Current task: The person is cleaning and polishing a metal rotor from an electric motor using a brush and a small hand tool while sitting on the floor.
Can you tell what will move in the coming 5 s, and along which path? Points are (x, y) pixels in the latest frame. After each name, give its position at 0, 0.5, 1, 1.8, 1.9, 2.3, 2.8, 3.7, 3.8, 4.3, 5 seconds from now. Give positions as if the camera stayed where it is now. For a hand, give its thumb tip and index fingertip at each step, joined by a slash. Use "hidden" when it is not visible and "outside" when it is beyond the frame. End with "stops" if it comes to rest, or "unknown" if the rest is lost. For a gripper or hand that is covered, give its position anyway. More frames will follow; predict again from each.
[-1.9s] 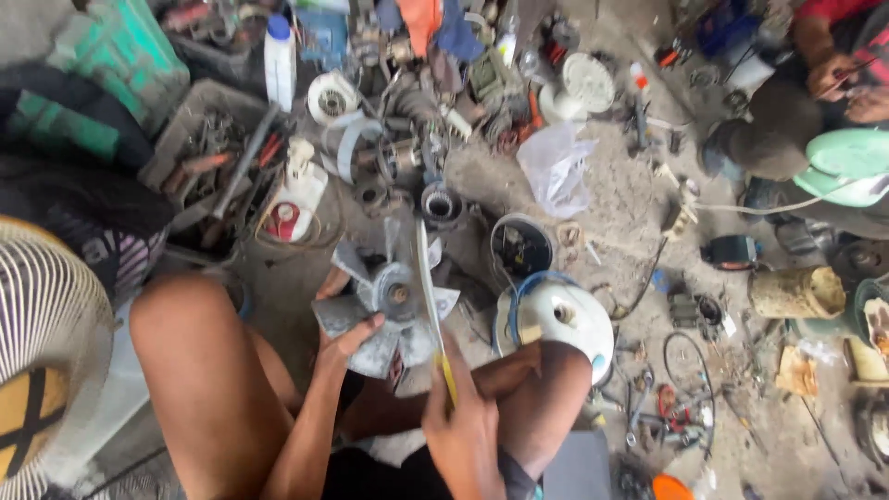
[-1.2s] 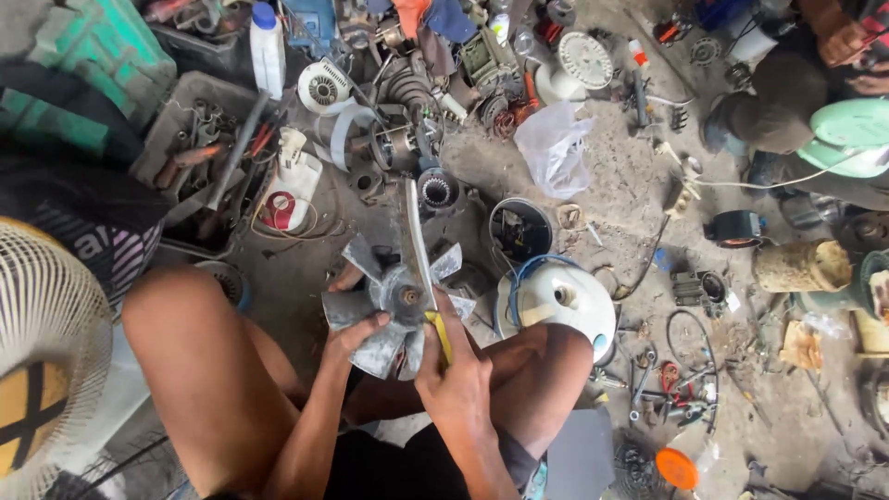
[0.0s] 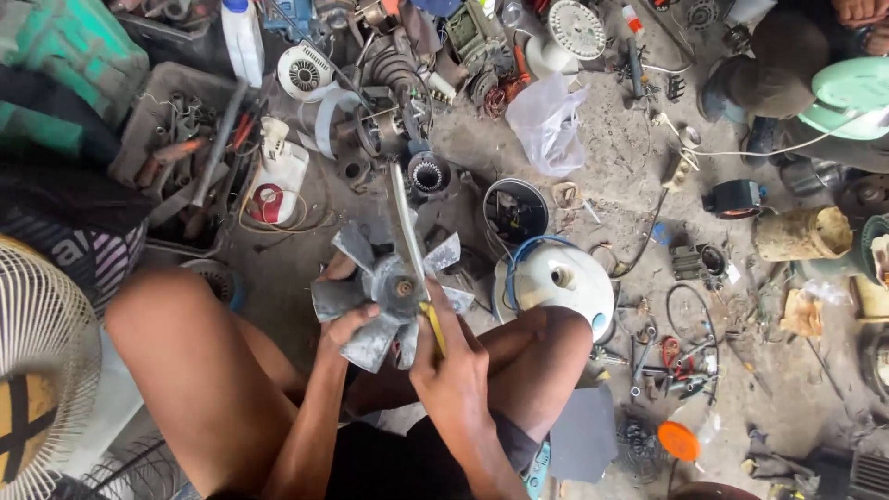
metal motor rotor with fan blades: (397, 290) (382, 291) (391, 286) (376, 288) (389, 291) (395, 293) (398, 296) (395, 288) (384, 291) (383, 280) (410, 310)
wire brush with yellow handle: (417, 264) (418, 317) (432, 327) (423, 351) (430, 304) (435, 312) (420, 255) (425, 263) (425, 329) (426, 321) (499, 289)
left hand: (370, 327)/(362, 267) (371, 315)/(364, 258) (370, 315)/(354, 253) (355, 314)/(337, 260) (371, 320)/(357, 264) (369, 323)/(364, 279) (370, 318)/(361, 287) (371, 320)/(362, 279) (363, 320)/(356, 290) (362, 310)/(348, 274) (374, 335)/(387, 311)
right hand: (424, 342)/(435, 297) (429, 377)/(437, 324) (439, 389)/(444, 341) (439, 410)/(441, 357) (436, 370)/(441, 319) (440, 379)/(445, 329) (431, 340)/(441, 291) (430, 348)/(440, 298) (435, 391)/(442, 338) (436, 384)/(444, 336) (495, 347)/(511, 305)

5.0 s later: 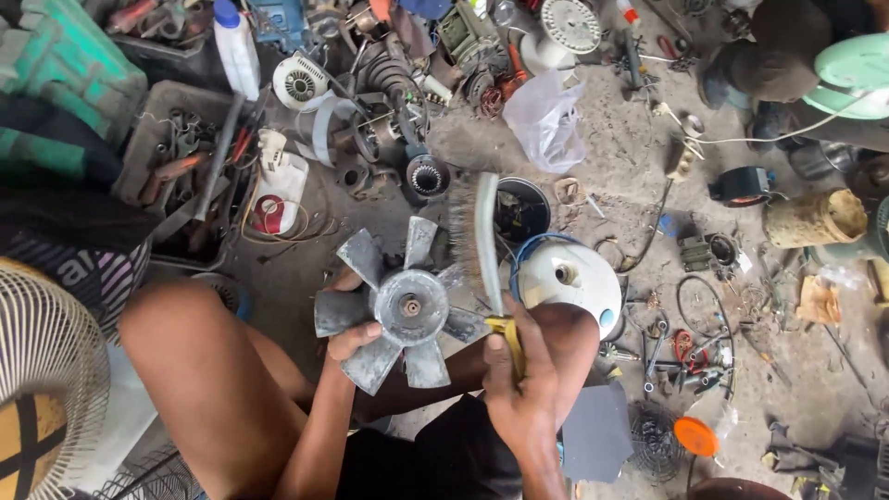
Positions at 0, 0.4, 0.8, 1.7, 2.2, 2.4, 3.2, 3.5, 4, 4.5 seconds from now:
metal motor rotor with fan blades: (408, 307) (406, 313) (400, 328) (401, 346) (402, 345) (407, 341) (414, 343) (416, 342) (417, 341) (397, 317)
wire brush with yellow handle: (493, 285) (508, 296) (533, 275) (488, 244) (482, 240) (479, 237) (494, 236) (497, 235) (485, 229) (504, 288)
left hand: (373, 333)/(386, 309) (370, 341)/(375, 296) (354, 351)/(383, 322) (356, 371)/(367, 279) (365, 361)/(375, 277) (369, 365)/(379, 281) (388, 377)/(399, 281) (384, 372)/(399, 282) (389, 365)/(402, 277) (352, 335)/(370, 298)
right hand: (491, 344)/(506, 300) (511, 362)/(527, 320) (516, 341)/(520, 316) (437, 335)/(475, 288) (427, 334)/(464, 281) (425, 331)/(460, 278) (424, 327)/(470, 274) (436, 323)/(473, 271) (427, 323)/(464, 275) (517, 358)/(539, 315)

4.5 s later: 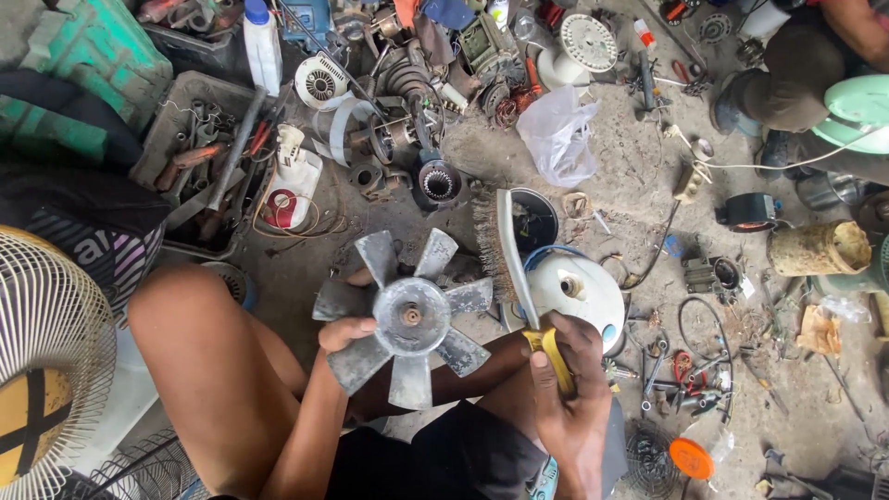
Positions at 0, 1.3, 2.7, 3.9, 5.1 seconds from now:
metal motor rotor with fan blades: (411, 317) (373, 304) (362, 316) (379, 313) (390, 326)
wire brush with yellow handle: (522, 292) (442, 294) (400, 314) (414, 315) (416, 326)
left hand: (368, 330)/(386, 296) (337, 267)/(345, 276) (311, 278)/(312, 303) (369, 295)/(343, 311) (374, 310)/(347, 322)
right hand: (531, 359)/(555, 319) (453, 342)/(460, 310) (399, 343)/(402, 329) (421, 335)/(419, 335) (412, 352)/(413, 335)

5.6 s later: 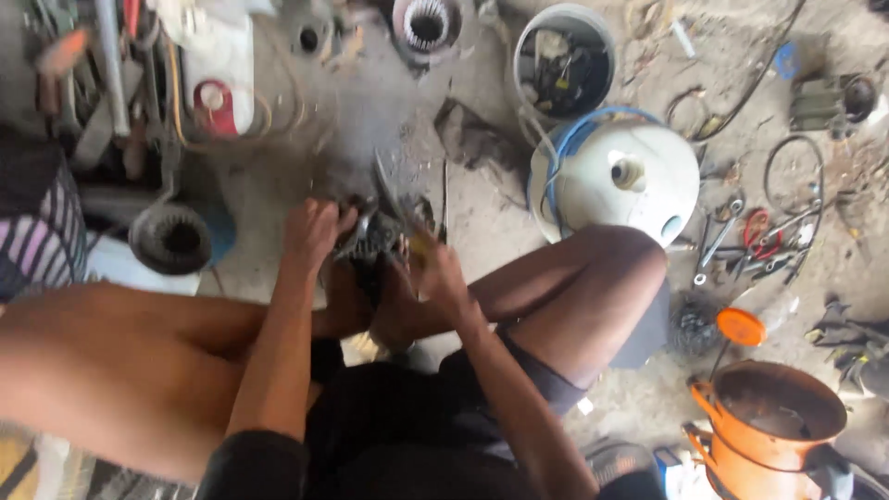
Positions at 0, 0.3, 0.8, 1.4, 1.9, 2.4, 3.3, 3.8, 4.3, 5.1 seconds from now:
wire brush with yellow handle: (403, 219) (396, 202) (401, 234) (403, 225) (397, 206) (398, 230) (405, 275) (402, 236) (402, 193) (407, 234)
left hand: (342, 195)/(320, 229) (340, 197)/(313, 224) (332, 199)/(321, 221) (345, 205)/(326, 232) (348, 205)/(319, 233) (347, 212)/(323, 241) (335, 234)/(326, 242) (340, 213)/(320, 238) (328, 202)/(314, 218) (358, 215)/(328, 236)
right hand: (406, 259)/(407, 227) (406, 238)/(405, 208) (405, 271)/(408, 247) (417, 258)/(410, 224) (404, 244)/(408, 215) (402, 279)/(410, 238) (401, 307)/(406, 275) (399, 281)/(405, 252) (403, 246)/(411, 209) (402, 270)/(414, 241)

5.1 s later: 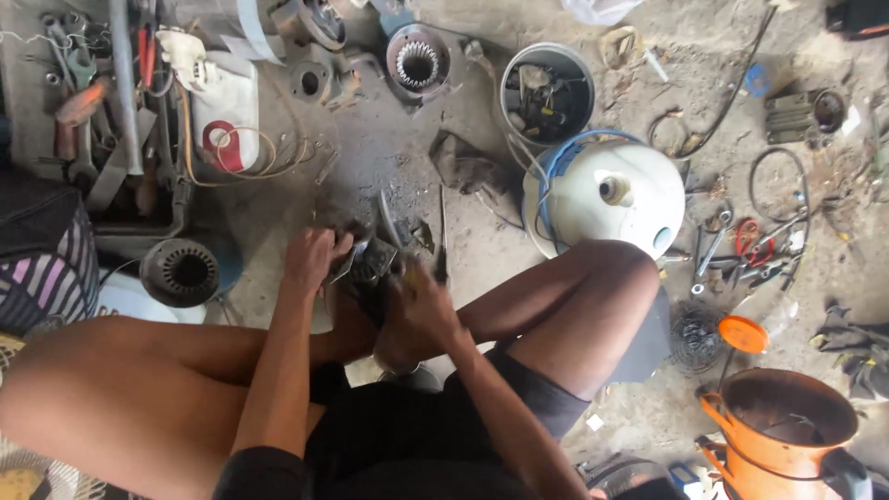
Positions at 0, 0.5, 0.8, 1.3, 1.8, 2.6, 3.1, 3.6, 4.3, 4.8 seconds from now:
metal motor rotor with fan blades: (367, 260) (366, 244) (361, 258) (368, 254) (362, 256) (364, 257) (368, 237) (372, 238) (373, 251) (371, 228)
wire brush with yellow handle: (397, 246) (395, 215) (395, 266) (400, 247) (399, 240) (405, 246) (398, 204) (397, 200) (409, 238) (395, 191)
left hand: (349, 231)/(321, 253) (352, 225)/(322, 238) (350, 236)/(321, 255) (352, 228)/(327, 249) (343, 217)/(322, 246) (347, 223)/(323, 247) (349, 208)/(329, 235) (346, 207)/(330, 229) (359, 223)/(328, 238) (356, 217)/(329, 229)
right hand: (395, 281)/(405, 252) (394, 266)/(404, 231) (400, 315)/(409, 284) (405, 289)/(411, 257) (413, 272)/(414, 244) (425, 281)/(420, 250) (420, 258)/(416, 224) (410, 244)/(410, 214) (423, 278)/(424, 247) (402, 252)/(412, 217)

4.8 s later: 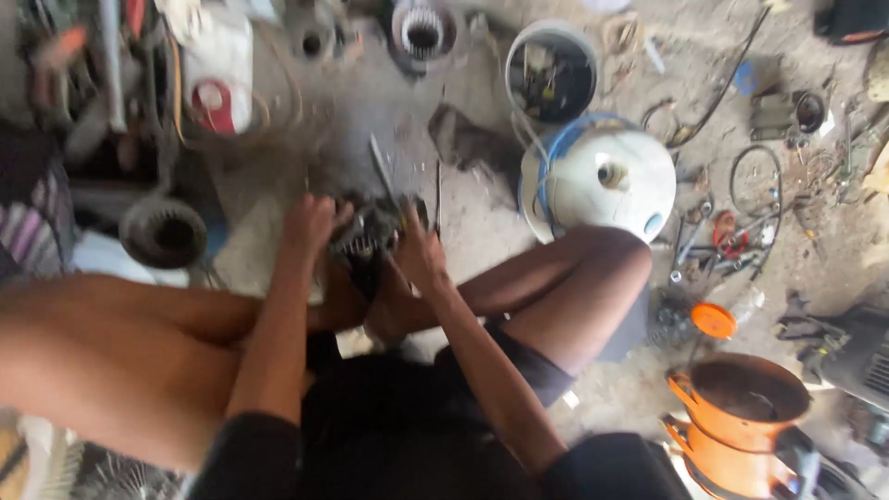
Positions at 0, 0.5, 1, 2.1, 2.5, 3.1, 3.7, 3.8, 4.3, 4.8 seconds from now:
metal motor rotor with fan blades: (364, 232) (363, 245) (360, 250) (362, 238) (358, 233) (352, 252) (361, 253) (357, 242) (352, 250) (350, 256)
wire brush with yellow handle: (392, 194) (394, 206) (402, 233) (390, 197) (385, 192) (395, 247) (388, 226) (386, 204) (390, 223) (399, 251)
left hand: (349, 221)/(322, 233) (340, 217)/(322, 238) (350, 225)/(321, 245) (348, 216)/(320, 236) (339, 211)/(314, 232) (330, 217)/(309, 243) (340, 228)/(319, 241) (332, 218)/(317, 233) (332, 218)/(312, 246) (336, 229)/(306, 252)
right hand: (398, 254)/(407, 220) (406, 251)/(409, 221) (414, 275)/(417, 244) (408, 251)/(408, 217) (399, 250)/(403, 216) (409, 286)/(410, 255) (385, 270)/(402, 241) (395, 252)/(400, 219) (412, 261)/(411, 232) (414, 285)/(417, 256)

